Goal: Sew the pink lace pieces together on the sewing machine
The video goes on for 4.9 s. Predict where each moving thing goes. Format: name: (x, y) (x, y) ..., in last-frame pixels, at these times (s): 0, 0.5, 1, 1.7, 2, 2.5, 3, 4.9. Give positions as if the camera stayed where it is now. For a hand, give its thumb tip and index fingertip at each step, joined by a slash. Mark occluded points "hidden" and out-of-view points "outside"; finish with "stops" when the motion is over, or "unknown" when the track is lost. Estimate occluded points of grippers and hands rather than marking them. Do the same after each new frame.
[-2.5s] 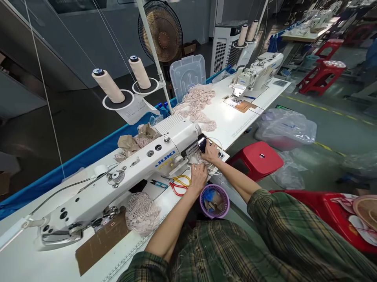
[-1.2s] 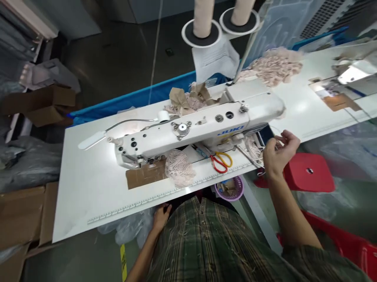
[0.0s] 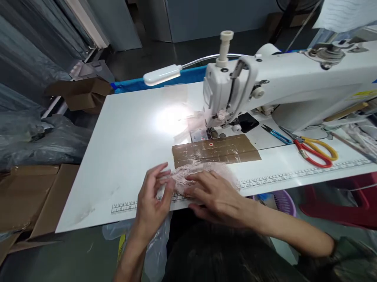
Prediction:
blue thread snips: (278, 136) (278, 136) (278, 136) (278, 136) (278, 136) (278, 136) (263, 141) (295, 147)
left hand: (172, 184)/(168, 168) (183, 169)/(181, 172) (200, 133)/(203, 129) (201, 138)/(203, 129) (202, 137)/(204, 131) (202, 138)/(203, 130) (190, 143)/(190, 138) (131, 141)/(127, 131)
right hand: (195, 199)/(186, 191) (216, 161)/(212, 160) (280, 148)/(274, 141) (300, 142)/(291, 135) (280, 151)/(275, 143) (278, 146)/(286, 132) (263, 141)/(262, 150) unknown

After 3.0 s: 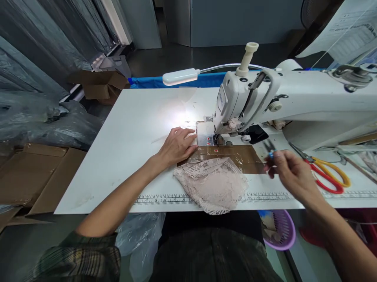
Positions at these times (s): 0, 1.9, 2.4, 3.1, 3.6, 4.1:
pink lace cup piece: (212, 185) (212, 185) (218, 186) (195, 173) (233, 177) (237, 175)
blue thread snips: (270, 155) (303, 166) stops
left hand: (196, 147)/(196, 141) (139, 136)/(137, 126) (204, 172)/(201, 171) (182, 149)/(181, 149) (181, 150)/(181, 149) (172, 153)/(166, 153)

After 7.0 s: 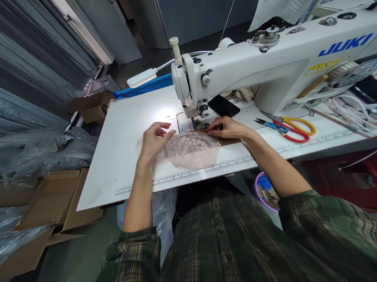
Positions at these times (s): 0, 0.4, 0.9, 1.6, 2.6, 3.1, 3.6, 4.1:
pink lace cup piece: (193, 150) (192, 150) (180, 158) stops
left hand: (180, 137)/(176, 131) (220, 155)/(219, 158) (150, 148)/(165, 147) (164, 153)/(160, 148) (155, 150)/(156, 148) (136, 151)/(134, 151) (102, 183)/(89, 173) (185, 148)/(184, 129)
right hand: (209, 135)/(207, 135) (207, 133)/(201, 131) (187, 150)/(190, 152) (187, 137)/(184, 138) (188, 144)/(187, 142) (189, 142)/(187, 139) unknown

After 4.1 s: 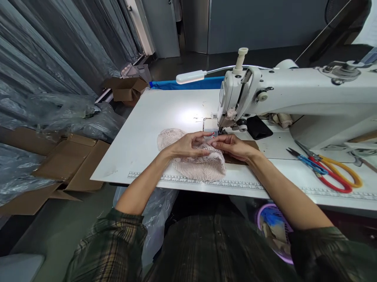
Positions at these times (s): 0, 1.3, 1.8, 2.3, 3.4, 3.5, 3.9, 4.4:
pink lace cup piece: (201, 163) (198, 161) (200, 157) (199, 159) (195, 163) (195, 163) (195, 164) (192, 165)
left hand: (209, 154)/(213, 135) (212, 149)/(213, 149) (206, 142)/(207, 128) (208, 148)/(206, 135) (213, 148)/(217, 134) (213, 148)/(217, 133) (215, 148)/(217, 137) (211, 151)/(216, 139)
right hand: (213, 145)/(208, 145) (218, 137)/(220, 143) (216, 148)/(213, 144) (214, 138)/(216, 144) (214, 146)/(212, 143) (214, 146)/(212, 144) (219, 142)/(218, 145) (222, 141)/(222, 145)

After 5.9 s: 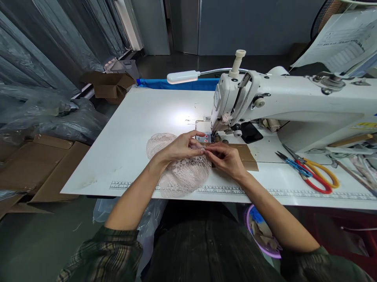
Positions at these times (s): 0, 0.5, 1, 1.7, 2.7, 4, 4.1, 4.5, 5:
pink lace cup piece: (185, 172) (185, 171) (191, 169) (189, 174) (189, 173) (192, 174) (192, 177) (231, 170) (235, 171)
left hand: (207, 155)/(207, 139) (203, 151)/(203, 139) (199, 146)/(200, 138) (184, 156)/(183, 146) (189, 161)/(187, 148) (196, 165)/(187, 163) (196, 165)/(186, 161) (189, 156)/(187, 147) (214, 157)/(218, 154)
right hand: (206, 155)/(204, 153) (236, 142)/(237, 148) (214, 156)/(214, 144) (183, 150)/(186, 153) (183, 143)/(189, 149) (207, 165)/(207, 150) (202, 166)/(202, 152) (243, 159)/(243, 154) (241, 163)/(239, 154)

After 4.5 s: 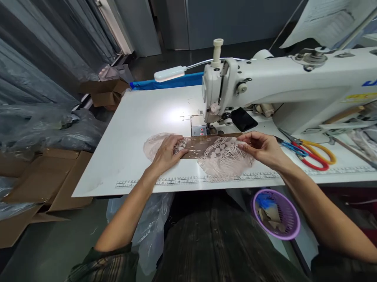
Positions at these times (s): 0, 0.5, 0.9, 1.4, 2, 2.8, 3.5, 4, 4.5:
pink lace cup piece: (227, 158) (231, 159) (265, 142) (262, 141) (234, 144) (213, 165) (187, 170) (188, 181) (218, 197)
pink lace cup piece: (160, 146) (160, 146) (160, 146) (160, 146) (160, 146) (160, 146) (160, 146) (160, 146) (181, 143)
sheer pink mesh lining piece: hidden hidden (211, 154) (208, 152) (262, 159) (241, 134) (245, 136) stops
left hand: (186, 150)/(184, 141) (210, 148)/(214, 145) (185, 148)/(186, 152) (211, 176)/(209, 168) (223, 172)/(227, 164) (205, 180)/(204, 167) (180, 160)/(172, 158) (169, 168)/(169, 163) (179, 135)/(179, 139)
right hand: (237, 146)/(237, 142) (236, 150)/(233, 143) (280, 136)/(278, 132) (270, 134)/(257, 133) (267, 154)/(256, 146) (240, 155)/(228, 149) (197, 156)/(193, 157) (202, 176)/(205, 180) (214, 190)/(218, 195)

